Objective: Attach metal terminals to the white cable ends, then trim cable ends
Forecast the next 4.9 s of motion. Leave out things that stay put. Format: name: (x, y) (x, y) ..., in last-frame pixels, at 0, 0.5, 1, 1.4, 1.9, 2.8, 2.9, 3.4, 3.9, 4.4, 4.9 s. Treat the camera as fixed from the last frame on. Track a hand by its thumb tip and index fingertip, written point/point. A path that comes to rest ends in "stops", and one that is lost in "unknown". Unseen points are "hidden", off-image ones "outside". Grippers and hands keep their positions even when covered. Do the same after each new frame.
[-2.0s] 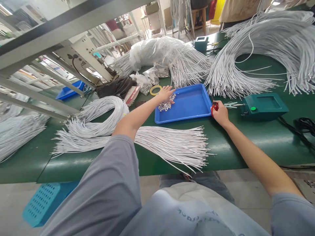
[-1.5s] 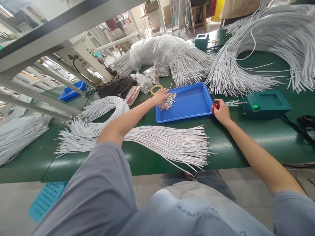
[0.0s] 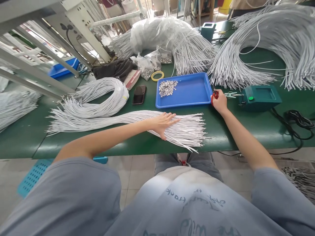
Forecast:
red-handled scissors: (215, 96) (214, 93) (213, 95) (213, 94) (213, 95) (212, 96) (211, 96) (213, 95) (220, 94) (218, 76) (186, 58)
long bundle of white cables: (134, 117) (136, 117) (136, 123) (134, 128) (133, 128) (128, 108) (127, 109) (122, 110) (121, 109) (123, 103) (123, 103)
left hand: (165, 139)/(179, 119) (164, 140)/(179, 125) (164, 142)/(174, 137) (160, 156)/(172, 149) (164, 153)/(171, 150) (174, 102)/(176, 89) (176, 103)/(176, 90) (164, 99)/(165, 99) (163, 96)/(166, 98) (182, 81)/(185, 84) (168, 71)/(169, 74)
right hand: (211, 96)/(211, 92) (211, 96)/(211, 91) (211, 96)/(211, 90) (210, 95)/(210, 90) (211, 96)/(211, 91) (210, 96)/(209, 91) (210, 96)/(209, 92) (211, 93)/(212, 87) (216, 88)/(217, 86) (211, 71)/(214, 72) (172, 60)/(176, 53)

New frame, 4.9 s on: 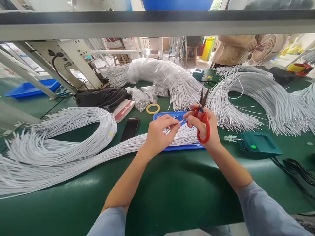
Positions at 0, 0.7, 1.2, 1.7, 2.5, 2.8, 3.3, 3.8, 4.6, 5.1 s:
red-handled scissors: (202, 116) (198, 120) (198, 117) (200, 118) (187, 127) (187, 129) (199, 120) (198, 126) (195, 122) (193, 122)
single white cable: (174, 125) (177, 124) (177, 123) (177, 121) (172, 122) (172, 122) (164, 116) (181, 125) (179, 124) (177, 125)
left hand: (179, 124)/(181, 127) (185, 125)/(184, 128) (181, 124)/(182, 129) (180, 124)/(183, 125) (176, 122)/(181, 124) (176, 122)/(180, 125) (169, 117)/(168, 120) (184, 126)/(183, 129) (183, 122)/(179, 128) (178, 121)/(177, 124)
right hand: (187, 116)/(190, 108) (181, 122)/(190, 111) (184, 119)/(186, 109) (184, 119)/(186, 109) (184, 131)/(175, 120) (183, 131)/(175, 120) (187, 120)/(185, 115) (185, 125)/(187, 114) (180, 124)/(186, 113) (178, 126)/(182, 114)

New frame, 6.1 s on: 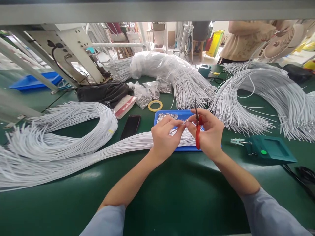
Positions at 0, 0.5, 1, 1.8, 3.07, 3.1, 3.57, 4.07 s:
red-handled scissors: (197, 124) (201, 123) (199, 123) (205, 120) (193, 129) (192, 129) stops
single white cable: (182, 123) (183, 123) (183, 124) (185, 125) (173, 119) (173, 119) (176, 120) (176, 122)
left hand: (186, 123)/(185, 125) (191, 125)/(188, 128) (192, 123)/(187, 128) (188, 125)/(188, 127) (177, 118)/(179, 124) (176, 118)/(178, 123) (180, 122)/(185, 125) (181, 122)/(186, 126)
right hand: (186, 123)/(190, 113) (184, 124)/(190, 113) (184, 123)/(189, 111) (186, 126)/(192, 113) (183, 128)/(182, 118) (183, 128)/(181, 119) (183, 129)/(179, 120) (183, 130)/(179, 121)

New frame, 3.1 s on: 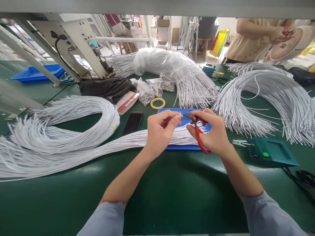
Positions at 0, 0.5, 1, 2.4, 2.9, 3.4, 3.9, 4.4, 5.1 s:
red-handled scissors: (197, 128) (195, 128) (194, 128) hidden hidden (220, 125) (215, 122) (216, 122) (212, 105)
single white cable: (179, 117) (183, 118) (183, 120) hidden hidden (168, 138) (193, 128) (191, 124) (159, 158)
left hand: (182, 116)/(184, 121) (185, 120)/(190, 123) (186, 120)/(191, 124) unknown

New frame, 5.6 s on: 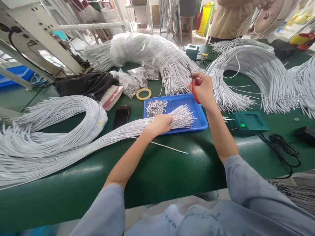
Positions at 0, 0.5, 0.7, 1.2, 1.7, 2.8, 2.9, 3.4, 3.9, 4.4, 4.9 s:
red-handled scissors: (193, 83) (199, 80) (199, 82) (190, 99) (185, 105) (187, 104) (187, 104) (184, 107) (184, 106) (175, 110) (175, 111)
single white cable: hidden (181, 107) (189, 133) (167, 108) (161, 118) (166, 109) (165, 109) (166, 110) (161, 104) (162, 109) (161, 109)
left hand: (168, 124)/(168, 126) (178, 112)/(180, 119) (188, 137)/(191, 141) (172, 107)/(171, 114) (172, 107)/(169, 111) (173, 109)/(171, 113) (173, 110)/(172, 113) (176, 109)/(171, 115) (169, 104)/(163, 109) (168, 108)/(167, 109) (166, 108)/(166, 111)
right hand: (184, 84)/(186, 79) (186, 78)/(191, 74) (183, 81)/(186, 75) (172, 104)/(175, 93) (166, 110)/(173, 97) (168, 108)/(173, 97) (168, 107)/(173, 98) (165, 110)/(171, 99) (172, 107)/(169, 93) (173, 112)/(162, 103) (174, 113)/(162, 104)

